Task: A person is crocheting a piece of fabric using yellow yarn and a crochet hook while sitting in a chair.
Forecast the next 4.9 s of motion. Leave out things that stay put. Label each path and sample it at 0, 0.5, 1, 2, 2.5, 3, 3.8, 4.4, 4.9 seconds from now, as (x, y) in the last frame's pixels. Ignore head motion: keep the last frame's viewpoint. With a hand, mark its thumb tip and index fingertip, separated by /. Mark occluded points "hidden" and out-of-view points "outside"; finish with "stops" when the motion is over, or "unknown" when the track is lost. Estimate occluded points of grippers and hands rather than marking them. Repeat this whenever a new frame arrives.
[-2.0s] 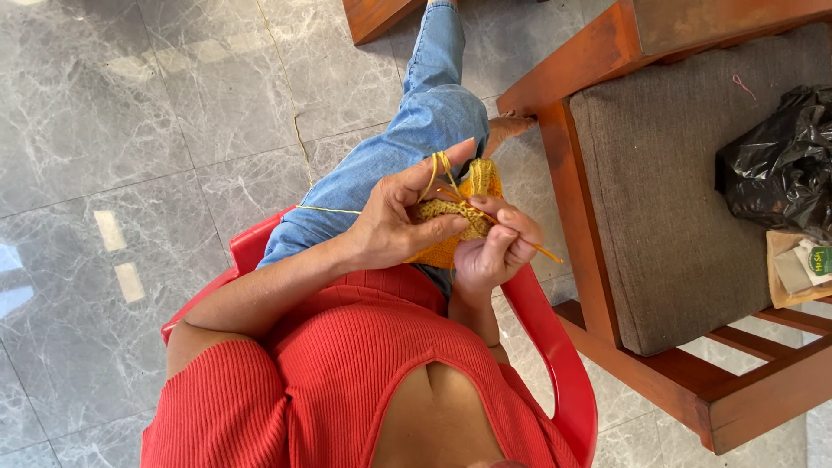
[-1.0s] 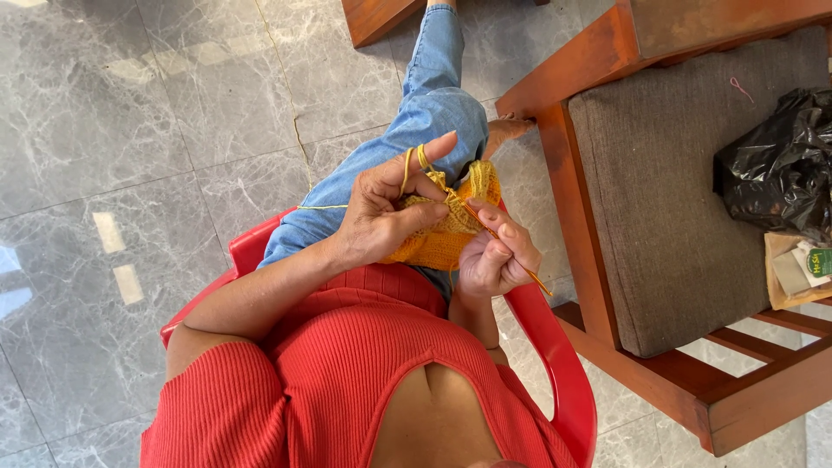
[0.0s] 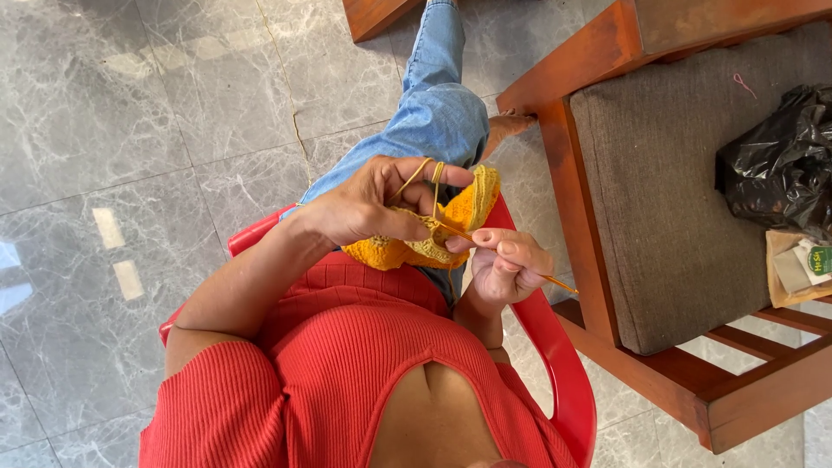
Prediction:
yellow and orange crochet piece: (432, 235) (442, 229) (449, 218) (443, 232) (443, 227) (447, 223) (446, 224) (451, 221) (434, 230)
orange crochet hook: (503, 255) (495, 223) (487, 238) (520, 226) (489, 254) (495, 236) (500, 215) (492, 217) (493, 228)
yellow yarn strand: (434, 173) (433, 168) (437, 164) (439, 191) (438, 179) (423, 155) (431, 176) (443, 173) (421, 185)
left hand: (433, 237)/(472, 175) (456, 230)/(471, 162) (461, 220)/(465, 149) (445, 224)/(459, 194) (441, 203)/(460, 171) (453, 224)/(450, 140) (447, 219)/(464, 180) (472, 228)/(479, 174) (418, 197)/(428, 224)
right hand: (515, 264)/(506, 250) (514, 224)/(502, 215) (475, 228)/(484, 226) (538, 226)/(525, 217) (478, 241)/(480, 229) (491, 239)/(489, 223) (516, 214)/(504, 209) (505, 217)/(497, 211) (517, 221)/(501, 220)

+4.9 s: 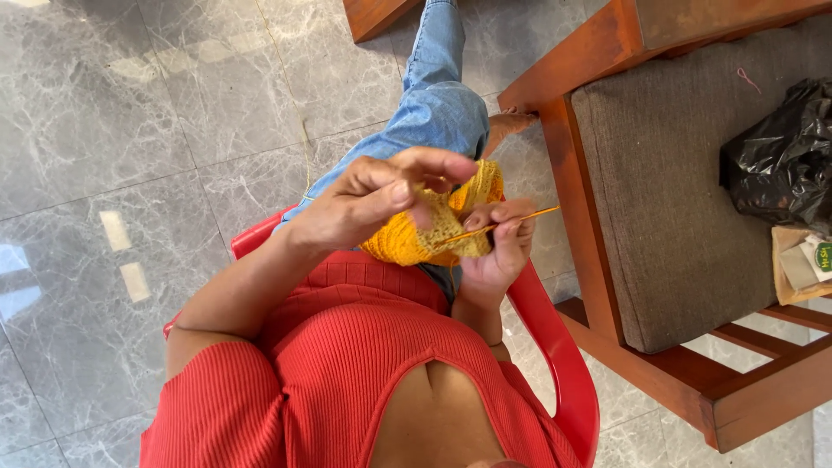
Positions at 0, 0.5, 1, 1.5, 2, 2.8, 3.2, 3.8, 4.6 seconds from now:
yellow and orange crochet piece: (435, 229) (444, 227) (435, 231) (449, 220) (449, 224) (447, 228) (446, 231) (442, 226) (451, 220)
orange crochet hook: (495, 226) (506, 234) (505, 233) (501, 238) (517, 235) (515, 255) (519, 229) (504, 216) (499, 223)
yellow yarn strand: (422, 183) (421, 130) (433, 175) (440, 161) (431, 160) (436, 178) (436, 185) (431, 172) (438, 149)
left hand: (419, 195)/(429, 222) (452, 238)/(435, 95) (433, 217)/(466, 194) (480, 226)/(474, 147) (458, 220)/(461, 152) (435, 220)/(462, 195) (437, 228)/(462, 213) (454, 215)/(456, 196) (480, 230)/(464, 121)
right hand: (519, 219)/(503, 218) (521, 234)/(511, 228) (528, 232)/(511, 226) (486, 225)/(505, 232) (535, 244)/(533, 226) (527, 266)/(527, 250) (532, 230)/(524, 220) (521, 222)/(516, 213) (520, 233)/(520, 221)

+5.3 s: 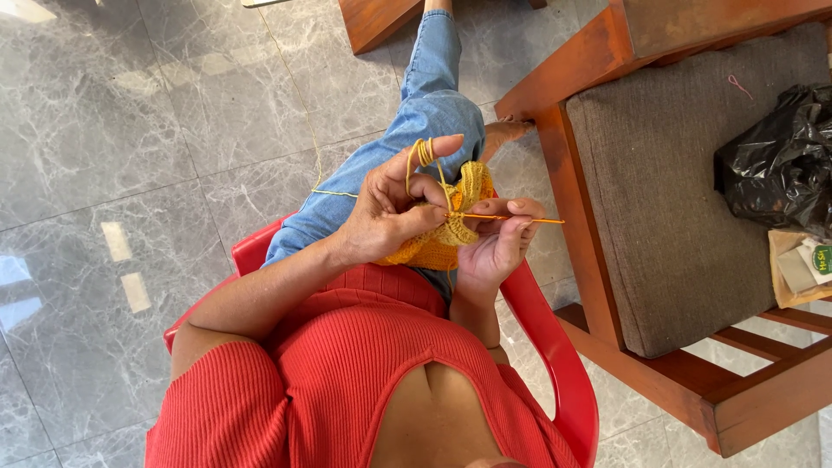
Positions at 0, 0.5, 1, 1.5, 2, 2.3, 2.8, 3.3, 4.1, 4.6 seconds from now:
yellow and orange crochet piece: (445, 227) (440, 230) (433, 232) (439, 234) (446, 224) (447, 225) (446, 224) (443, 222) (433, 233) (426, 241)
orange crochet hook: (501, 217) (503, 230) (499, 252) (514, 238) (497, 222) (496, 224) (475, 216) (496, 224) (500, 253) (494, 248)
yellow yarn strand: (424, 152) (425, 156) (425, 157) (432, 168) (419, 153) (419, 158) (413, 140) (401, 143) (426, 162) (431, 176)
left hand: (446, 213)/(451, 138) (439, 211)/(453, 148) (433, 208)/(454, 151) (436, 218)/(463, 165) (454, 227)/(445, 136) (459, 222)/(442, 135) (467, 219)/(429, 114) (438, 201)/(424, 118) (440, 234)/(458, 151) (419, 243)/(461, 181)
right hand: (530, 220)/(518, 210) (522, 237)/(516, 227) (504, 260)/(497, 249) (525, 238)/(515, 232) (512, 232)/(504, 221) (509, 234)/(503, 224) (473, 222)/(476, 214) (505, 229)/(500, 215) (507, 256)/(502, 243) (504, 257)/(497, 248)

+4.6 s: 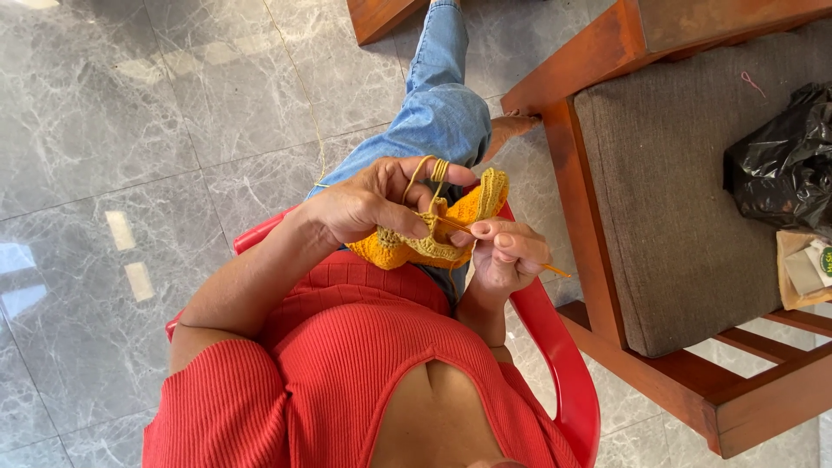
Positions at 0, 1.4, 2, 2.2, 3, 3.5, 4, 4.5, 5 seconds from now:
yellow and orange crochet piece: (432, 237) (446, 221) (444, 226) (439, 228) (442, 222) (451, 221) (450, 220) (451, 220) (444, 220)
orange crochet hook: (501, 244) (512, 211) (508, 212) (500, 218) (493, 205) (489, 215) (503, 223) (482, 216) (508, 218)
yellow yarn strand: (438, 170) (436, 160) (435, 160) (434, 160) (437, 167) (432, 161) (431, 142) (420, 143) (417, 145)
left hand: (425, 239)/(469, 177) (453, 219)/(467, 161) (446, 210)/(463, 153) (446, 218)/(472, 155) (459, 223)/(474, 165) (465, 233)/(465, 151) (464, 226)/(459, 125) (466, 209)/(451, 121) (450, 211)/(448, 126)
right hand: (511, 255)/(504, 244) (527, 213)/(516, 201) (527, 217)/(516, 206) (521, 226)/(513, 215) (513, 200)/(504, 194) (498, 221)/(497, 207) (506, 222)/(499, 208) (477, 214)/(482, 204) (524, 225)/(515, 212)

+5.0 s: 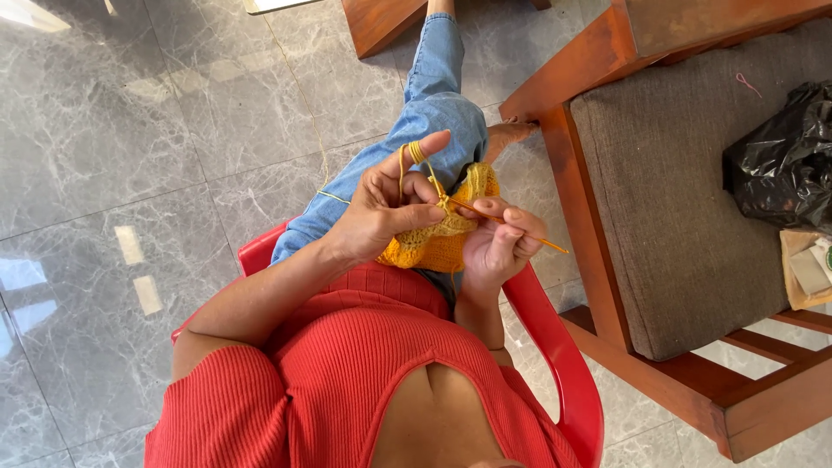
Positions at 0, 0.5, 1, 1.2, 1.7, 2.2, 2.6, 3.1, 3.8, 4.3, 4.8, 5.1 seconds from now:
yellow and orange crochet piece: (441, 226) (434, 238) (450, 229) (437, 238) (436, 257) (443, 238) (452, 234) (446, 235) (442, 236) (442, 227) stops
orange crochet hook: (504, 224) (505, 241) (487, 221) (499, 225) (506, 243) (484, 247) (520, 232) (518, 233) (513, 241) (468, 237) (511, 236) (483, 227)
yellow yarn strand: (413, 153) (424, 165) (424, 170) (412, 183) (431, 189) (430, 177) (438, 189) (424, 169) (428, 187) (410, 158) (413, 177) (418, 166)
left hand: (446, 217)/(442, 134) (432, 223)/(455, 155) (455, 230)/(457, 156) (422, 256)/(450, 174) (433, 236)/(451, 165) (437, 227)/(444, 146) (459, 236)/(469, 176) (441, 237)/(450, 159) (430, 225)/(453, 173) (449, 226)/(437, 139) (431, 212)/(442, 186) (446, 223)/(446, 161)
right hand: (520, 230)/(512, 218) (516, 247)/(509, 236) (502, 226)/(489, 216) (519, 222)/(506, 217) (516, 242)/(501, 235) (476, 247)/(475, 239) (535, 250)/(533, 232) (539, 235)/(527, 220) (527, 241)/(517, 227) (466, 241)/(471, 232) (525, 234)/(526, 223) (498, 228)/(491, 221)

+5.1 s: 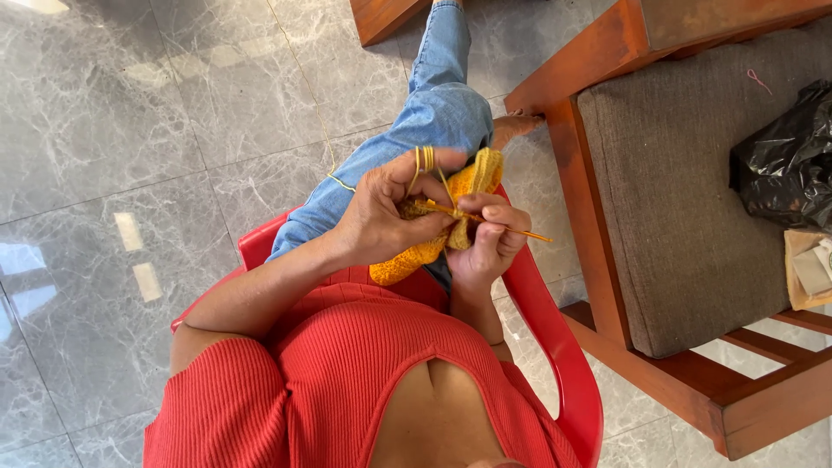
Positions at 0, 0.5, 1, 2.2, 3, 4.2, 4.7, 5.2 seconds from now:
yellow and orange crochet piece: (446, 221) (445, 220) (444, 221) (448, 217) (445, 219) (435, 241) (445, 226) (447, 221)
orange crochet hook: (489, 222) (469, 232) (508, 236) (472, 223) (506, 242) (503, 256) (493, 226) (486, 237)
yellow yarn strand: (425, 159) (403, 143) (409, 134) (417, 138) (416, 148) (432, 183) (431, 174) (420, 164)
left hand: (452, 219)/(455, 155) (454, 214)/(411, 106) (455, 238)/(424, 106) (462, 227)/(436, 116) (444, 219)/(445, 128) (412, 236)/(464, 191) (446, 243)/(460, 159) (450, 229)/(451, 151)
right hand: (505, 223)/(497, 216) (463, 232)/(467, 224) (521, 241)/(518, 224) (467, 225)/(472, 227) (513, 242)/(513, 228) (507, 268)/(504, 256) (512, 230)/(500, 218) (491, 236)/(480, 222)

